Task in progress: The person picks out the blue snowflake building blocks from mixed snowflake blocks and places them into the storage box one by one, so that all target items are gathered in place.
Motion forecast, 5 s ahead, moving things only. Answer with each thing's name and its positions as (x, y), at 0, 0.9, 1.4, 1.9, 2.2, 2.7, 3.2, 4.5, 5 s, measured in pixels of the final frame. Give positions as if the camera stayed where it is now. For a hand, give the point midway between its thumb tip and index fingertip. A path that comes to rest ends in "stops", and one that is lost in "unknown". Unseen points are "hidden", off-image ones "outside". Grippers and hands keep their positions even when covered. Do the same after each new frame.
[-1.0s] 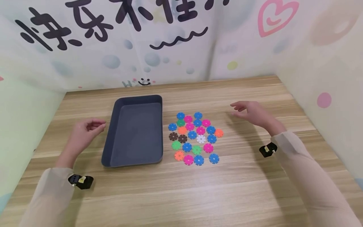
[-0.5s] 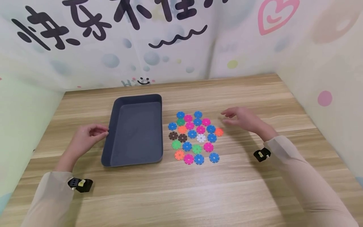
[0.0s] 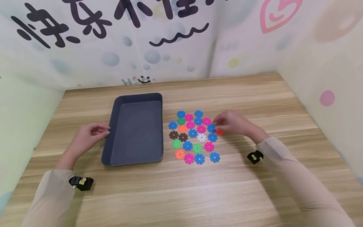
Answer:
blue snowflake block: (212, 128) (212, 128) (212, 128) (212, 129) (212, 129) (212, 128) (213, 128) (205, 119) (190, 116)
right hand: (213, 126) (212, 129) (212, 129) (212, 129) (212, 129) (214, 127) (214, 126) (206, 116) (189, 113)

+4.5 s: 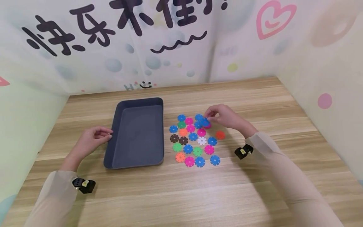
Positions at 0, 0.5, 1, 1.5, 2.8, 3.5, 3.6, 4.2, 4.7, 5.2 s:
blue snowflake block: (205, 122) (190, 119) (171, 121) (156, 124) (129, 134) (125, 147) (125, 148) (122, 149) stops
right hand: (205, 119) (189, 117) (169, 117) (154, 120) (126, 130) (122, 142) (122, 143) (121, 143) stops

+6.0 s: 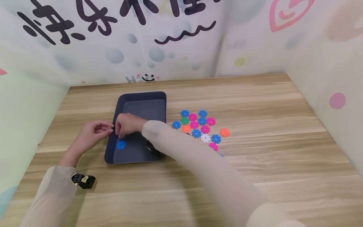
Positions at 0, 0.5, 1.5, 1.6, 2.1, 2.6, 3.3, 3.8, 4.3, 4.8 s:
right hand: (118, 136) (124, 122) (179, 106) (185, 105) (202, 109) (204, 109) stops

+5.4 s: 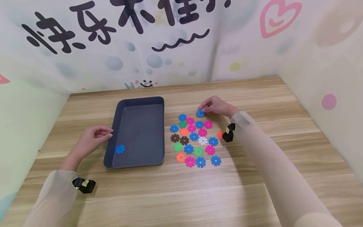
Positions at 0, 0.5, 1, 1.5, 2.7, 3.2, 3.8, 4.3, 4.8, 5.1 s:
blue snowflake block: (201, 113) (194, 113) (182, 115) (163, 121) (131, 129) (125, 133) (125, 137) (123, 140) stops
right hand: (201, 110) (193, 109) (181, 111) (162, 116) (129, 124) (123, 129) (123, 134) stops

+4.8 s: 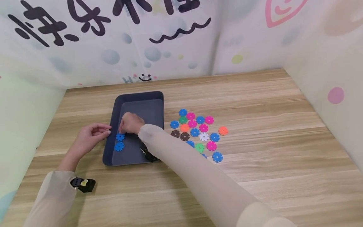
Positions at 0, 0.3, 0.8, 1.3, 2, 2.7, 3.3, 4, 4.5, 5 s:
right hand: (119, 132) (119, 132) (117, 127) (121, 112) (153, 99) (180, 106) (181, 111) (182, 112) (182, 110) (183, 108)

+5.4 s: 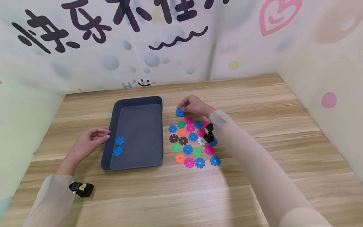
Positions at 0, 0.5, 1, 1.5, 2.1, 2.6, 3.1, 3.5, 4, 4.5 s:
blue snowflake block: (180, 112) (169, 109) (155, 113) (140, 120) (130, 123) (125, 127) (125, 130) (123, 130) stops
right hand: (179, 109) (169, 105) (153, 110) (138, 115) (128, 118) (124, 122) (125, 127) (125, 126) (122, 126) (122, 126)

